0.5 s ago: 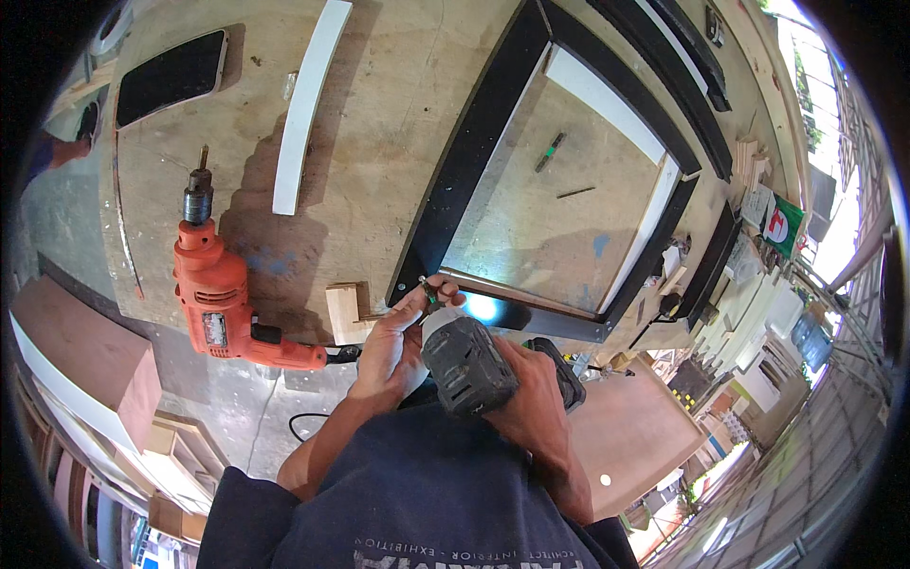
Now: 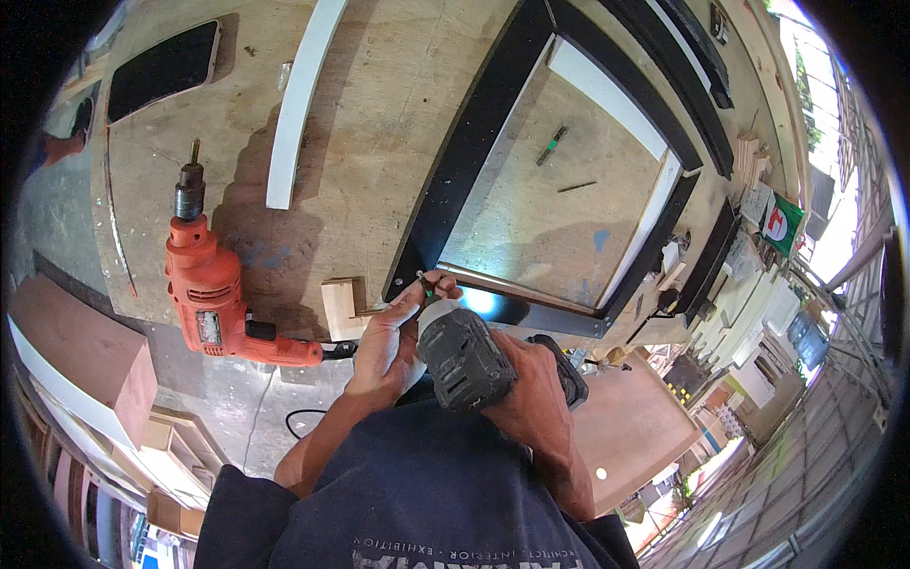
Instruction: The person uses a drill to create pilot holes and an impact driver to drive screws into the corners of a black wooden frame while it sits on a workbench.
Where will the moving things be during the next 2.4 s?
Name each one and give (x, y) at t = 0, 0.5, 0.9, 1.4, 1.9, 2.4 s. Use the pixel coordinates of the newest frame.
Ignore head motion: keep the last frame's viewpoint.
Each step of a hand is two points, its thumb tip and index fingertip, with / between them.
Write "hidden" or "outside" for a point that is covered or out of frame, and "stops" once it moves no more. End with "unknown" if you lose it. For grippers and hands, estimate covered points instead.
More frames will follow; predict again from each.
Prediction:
black and grey cordless impact driver: (472, 358) (467, 360) (469, 360) (468, 357) (474, 349) (582, 408)
left hand: (414, 285)/(437, 274) (414, 286)/(434, 278) (415, 289)/(442, 275) (426, 311)/(443, 281) (425, 305)/(440, 270) (402, 248)/(369, 237)
right hand: (468, 386)/(478, 339) (467, 384)/(474, 341) (463, 385)/(476, 344) (459, 381)/(479, 343) (484, 377)/(488, 329) (560, 417)/(576, 397)

